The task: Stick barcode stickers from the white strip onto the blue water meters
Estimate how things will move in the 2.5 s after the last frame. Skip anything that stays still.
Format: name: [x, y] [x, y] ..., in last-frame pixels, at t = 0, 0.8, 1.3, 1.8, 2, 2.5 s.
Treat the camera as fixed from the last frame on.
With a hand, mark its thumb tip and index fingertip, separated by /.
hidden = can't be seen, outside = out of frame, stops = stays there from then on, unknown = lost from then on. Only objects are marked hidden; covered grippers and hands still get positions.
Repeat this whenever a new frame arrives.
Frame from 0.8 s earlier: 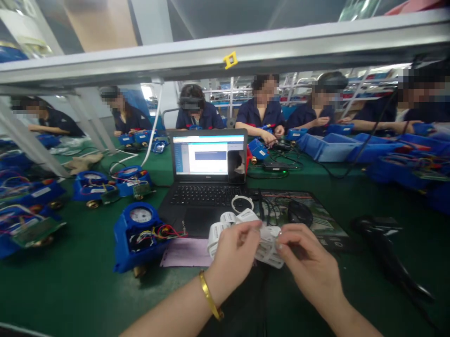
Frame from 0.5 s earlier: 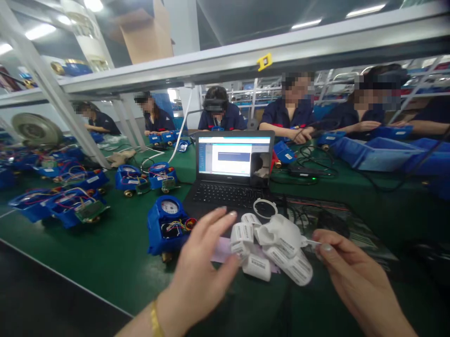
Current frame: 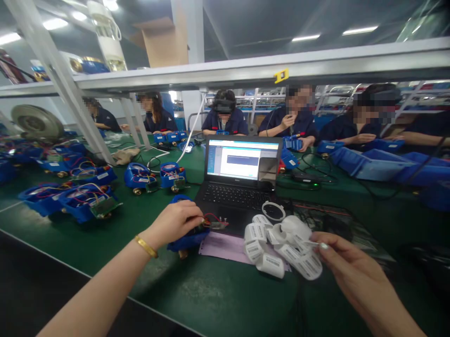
blue water meter with circuit board: [186, 230] [168, 227] [172, 225] stops
small barcode sticker: [311, 243] [183, 241] [181, 237] stops
left hand: [202, 217]/[202, 223] [152, 212]/[156, 219] [156, 209]/[159, 215] stops
right hand: [315, 245]/[313, 243] [192, 237]/[190, 239] [191, 232]/[188, 232] stops

